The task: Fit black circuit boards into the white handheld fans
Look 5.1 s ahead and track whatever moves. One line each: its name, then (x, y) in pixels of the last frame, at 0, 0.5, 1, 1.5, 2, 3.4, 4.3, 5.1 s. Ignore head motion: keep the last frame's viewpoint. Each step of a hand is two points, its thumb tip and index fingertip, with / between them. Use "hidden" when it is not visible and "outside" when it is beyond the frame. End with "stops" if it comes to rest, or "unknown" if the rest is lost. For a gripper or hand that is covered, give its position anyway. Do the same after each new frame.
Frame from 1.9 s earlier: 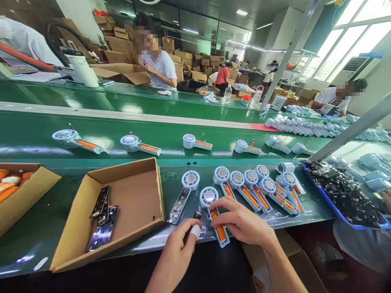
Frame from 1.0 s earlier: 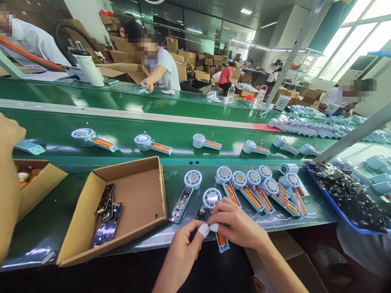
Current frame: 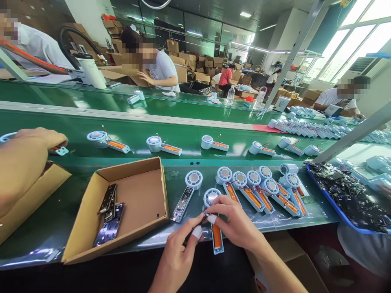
white handheld fan: (214, 214) (215, 217) (214, 215) (211, 215) (211, 215) (213, 215) (211, 220) (209, 223)
black circuit board: (196, 226) (195, 223) (194, 227) (196, 229) (199, 225) (196, 230) (233, 234) (219, 242)
left hand: (197, 229)/(206, 219) (190, 227)/(198, 209) (178, 239)/(206, 220) (193, 234)/(200, 222) (197, 235)/(205, 220) (201, 229)/(208, 221) (211, 218)/(212, 213) (208, 218)/(212, 212)
right hand: (210, 217)/(202, 217) (223, 223)/(210, 221) (216, 214)/(209, 218) (211, 223)/(206, 224) (214, 222)/(208, 225) (209, 228)/(203, 225) (227, 218)/(225, 217) (207, 249)/(214, 260)

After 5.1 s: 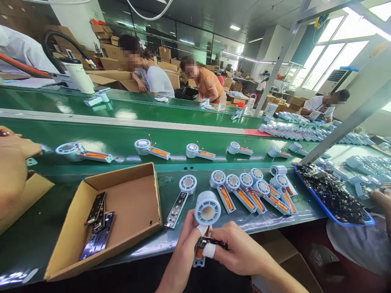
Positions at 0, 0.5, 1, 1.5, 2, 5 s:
white handheld fan: (204, 225) (207, 220) (202, 218) (199, 213) (209, 200) hidden
black circuit board: (214, 243) (212, 227) (211, 227) (201, 223) (212, 207) hidden
left hand: (203, 221)/(207, 214) (207, 225)/(204, 212) (198, 219)/(198, 210) (197, 217)/(194, 207) (188, 205)/(186, 202) (172, 254)/(168, 237)
right hand: (203, 250)/(209, 261) (215, 222)/(220, 245) (212, 238)/(209, 218) (206, 237)/(200, 210) (217, 223)/(206, 199) (176, 219)/(190, 197)

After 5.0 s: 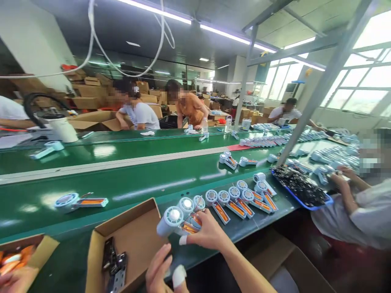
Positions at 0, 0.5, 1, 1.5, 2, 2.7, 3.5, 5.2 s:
white handheld fan: (180, 224) (208, 209) (207, 205) (206, 204) (206, 207) (207, 204) (207, 204) (206, 215)
black circuit board: hidden hidden hidden hidden hidden (132, 223) (193, 227) (204, 218)
white handheld fan: (191, 214) (217, 203) (218, 202) stops
white handheld fan: (202, 209) (229, 202) stops
white handheld fan: (241, 202) (241, 202) (246, 192) stops
left hand: (182, 266)/(178, 253) (209, 205)/(202, 195) (218, 202)/(216, 191) (188, 238)/(190, 226) (162, 246)/(168, 236) (129, 233)/(127, 227) (191, 217)/(193, 223) (203, 222)/(205, 212)
right hand: (181, 241)/(189, 219) (213, 221)/(221, 206) (246, 196)/(254, 186) (194, 211)/(193, 204) (205, 208)/(199, 196) (215, 216)/(209, 204) (201, 222)/(197, 224) (214, 209)/(210, 207)

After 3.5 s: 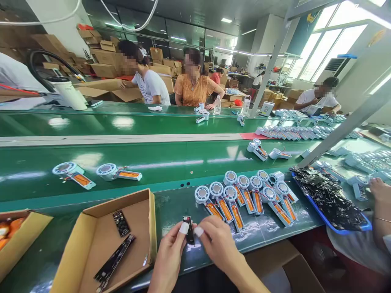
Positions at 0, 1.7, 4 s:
white handheld fan: (209, 204) (207, 216) (193, 221)
black circuit board: (189, 231) (204, 218) (181, 227)
left hand: (187, 222)/(191, 224) (202, 223)/(206, 211) (193, 218)/(197, 223)
right hand: (200, 226)/(195, 227) (216, 208)/(212, 204) (243, 252)/(220, 251)

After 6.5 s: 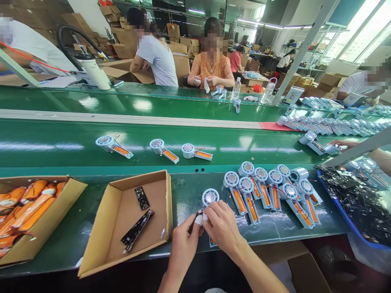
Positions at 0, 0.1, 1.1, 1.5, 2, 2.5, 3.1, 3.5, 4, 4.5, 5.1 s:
left hand: (202, 217)/(204, 226) (200, 217)/(204, 223) (198, 220)/(207, 215) (194, 219)/(201, 215) (196, 223)/(203, 218) (195, 226)/(198, 217) (198, 219)/(199, 217) (195, 223)/(199, 215) (194, 226)/(204, 213) stops
right hand: (208, 212)/(204, 219) (208, 212)/(204, 220) (208, 213)/(201, 215) (227, 211)/(221, 210) (218, 204)/(219, 196) (206, 216)/(199, 216) (207, 218)/(197, 217) (208, 213)/(200, 213) (210, 216)/(205, 222) (209, 214)/(201, 215) (210, 215)/(201, 215)

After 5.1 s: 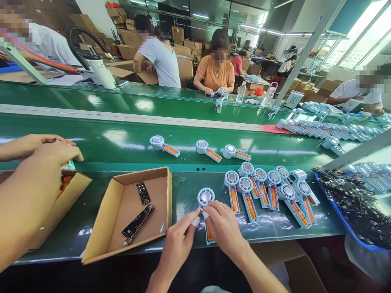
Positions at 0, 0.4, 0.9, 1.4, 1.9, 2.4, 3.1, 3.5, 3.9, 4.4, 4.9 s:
white handheld fan: (208, 212) (208, 212) (208, 212) (208, 212) (208, 212) (208, 212) (208, 217) (213, 218) (208, 216) (209, 210) (211, 212)
black circuit board: (195, 219) (195, 220) (191, 223) (189, 223) (194, 224) (194, 227) (216, 237) (222, 241) (224, 213) (223, 219) (222, 217)
left hand: (195, 220)/(204, 211) (196, 221)/(204, 214) (191, 223)/(202, 209) (189, 222)/(193, 208) (195, 226)/(201, 215) (197, 222)/(203, 216) (196, 224)/(201, 216) (201, 210)/(215, 212) (209, 212)/(210, 211) (214, 217)/(209, 202) (212, 210)/(210, 207)
right hand: (210, 212)/(202, 213) (205, 211)/(199, 213) (211, 216)/(205, 218) (203, 214)/(202, 217) (206, 217)/(201, 221) (206, 216)/(201, 216) (207, 218)/(206, 216) (208, 228)/(209, 223) (218, 217)/(219, 205) (224, 221)/(217, 212) (227, 221)/(225, 226)

